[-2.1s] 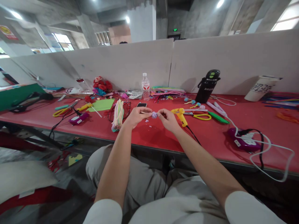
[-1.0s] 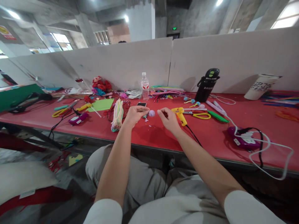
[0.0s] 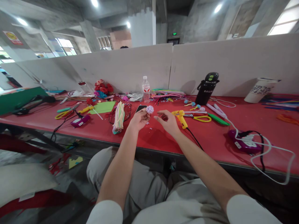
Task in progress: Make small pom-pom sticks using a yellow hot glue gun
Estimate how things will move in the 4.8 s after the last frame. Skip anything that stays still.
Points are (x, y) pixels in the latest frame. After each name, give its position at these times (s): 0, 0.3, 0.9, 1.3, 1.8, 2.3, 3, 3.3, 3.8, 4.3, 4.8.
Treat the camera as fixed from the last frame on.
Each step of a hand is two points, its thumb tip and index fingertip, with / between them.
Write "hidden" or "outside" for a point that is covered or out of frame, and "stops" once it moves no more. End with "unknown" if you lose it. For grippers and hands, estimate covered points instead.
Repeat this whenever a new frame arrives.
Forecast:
lilac pom-pom on a white stick: (150, 110) (153, 111) (152, 112) (150, 116) (151, 119) (152, 118) (152, 119) (150, 116) (145, 114) (143, 116) (143, 115)
yellow hot glue gun: (180, 116) (180, 116) (180, 116) (177, 114) (169, 119) (169, 119) (169, 119) (169, 119) (181, 116) stops
right hand: (156, 117)/(157, 114) (158, 114)/(159, 112) (176, 124)/(186, 130) (173, 119)/(176, 119) (164, 123)/(166, 127) (164, 123)/(162, 123) (164, 123)/(160, 118) (165, 122)/(162, 119) (177, 122)/(183, 122) (155, 125)/(154, 125) (149, 121)/(149, 124)

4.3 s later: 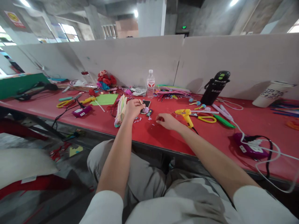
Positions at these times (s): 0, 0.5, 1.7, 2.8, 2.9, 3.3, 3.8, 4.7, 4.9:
lilac pom-pom on a white stick: (146, 110) (145, 110) (149, 111) (152, 110) (153, 110) stops
tiny lilac snippet: hidden (151, 116) (159, 115) (158, 113) (157, 112) (156, 113) hidden hidden hidden
left hand: (146, 105)/(144, 103) (146, 105)/(144, 103) (149, 106)/(147, 105) (151, 105)/(149, 105) (152, 105)/(150, 105) (153, 107)/(151, 106) (154, 107)/(151, 107) (155, 108)/(152, 108) (153, 107)/(150, 107)
right hand: (157, 121)/(157, 121) (151, 117)/(151, 120) (159, 118)/(157, 116) (160, 113)/(160, 117) (159, 114)/(160, 116) (158, 115)/(158, 115) (158, 115)/(158, 117) (157, 117)/(157, 118) (159, 115)/(158, 116)

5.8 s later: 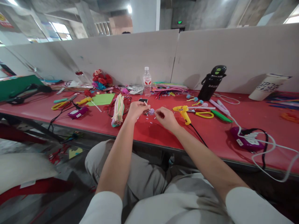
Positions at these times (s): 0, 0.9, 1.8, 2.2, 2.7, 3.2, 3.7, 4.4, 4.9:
yellow hot glue gun: (183, 111) (183, 111) (183, 111) (183, 111) (183, 111) (178, 111) (174, 110) (172, 112) (172, 112)
right hand: (156, 114)/(155, 115) (156, 117)/(155, 118) (156, 117)/(155, 118) (155, 117)/(155, 118) (166, 117)/(173, 123) unknown

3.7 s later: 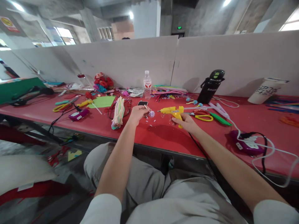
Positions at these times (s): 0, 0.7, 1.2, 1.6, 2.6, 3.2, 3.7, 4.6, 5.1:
lilac pom-pom on a white stick: (152, 114) (154, 115) (154, 115) (154, 115) (149, 110) (147, 110) (147, 108) (152, 112) (154, 113)
yellow hot glue gun: (174, 113) (172, 115) (172, 115) (172, 115) (178, 113) (182, 116) stops
left hand: (151, 109)/(150, 109) (152, 110)/(152, 111) (153, 110)/(152, 111) (153, 110)/(152, 111) (149, 105)/(147, 105) (147, 105)/(145, 105) (145, 103)/(144, 103) (152, 107)/(150, 107) (153, 107)/(152, 106)
right hand: (173, 119)/(172, 119) (170, 122)/(172, 125) (170, 122)/(173, 124) (169, 123)/(174, 125) (174, 118)/(180, 120) (155, 124)/(155, 125) unknown

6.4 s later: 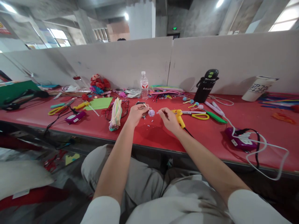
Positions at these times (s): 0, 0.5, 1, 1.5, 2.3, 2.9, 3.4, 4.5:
right hand: (160, 111)/(159, 114) (159, 111)/(159, 115) (159, 111)/(159, 114) (158, 113)/(159, 116) (159, 115)/(155, 112) (157, 117)/(154, 112) (156, 118)/(153, 114) (158, 116)/(156, 109)

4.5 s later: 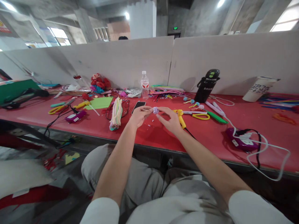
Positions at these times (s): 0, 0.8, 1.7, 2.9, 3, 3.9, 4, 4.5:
lilac pom-pom on a white stick: (155, 110) (155, 111) (156, 110) (155, 110) (155, 110) (147, 111) (147, 111) (155, 114)
left hand: (154, 110)/(151, 108) (154, 110)/(151, 108) (154, 110)/(151, 108) (153, 109)/(150, 107) (153, 109)/(150, 108) (148, 109)/(148, 103) (148, 109)/(148, 103) (153, 111)/(151, 106)

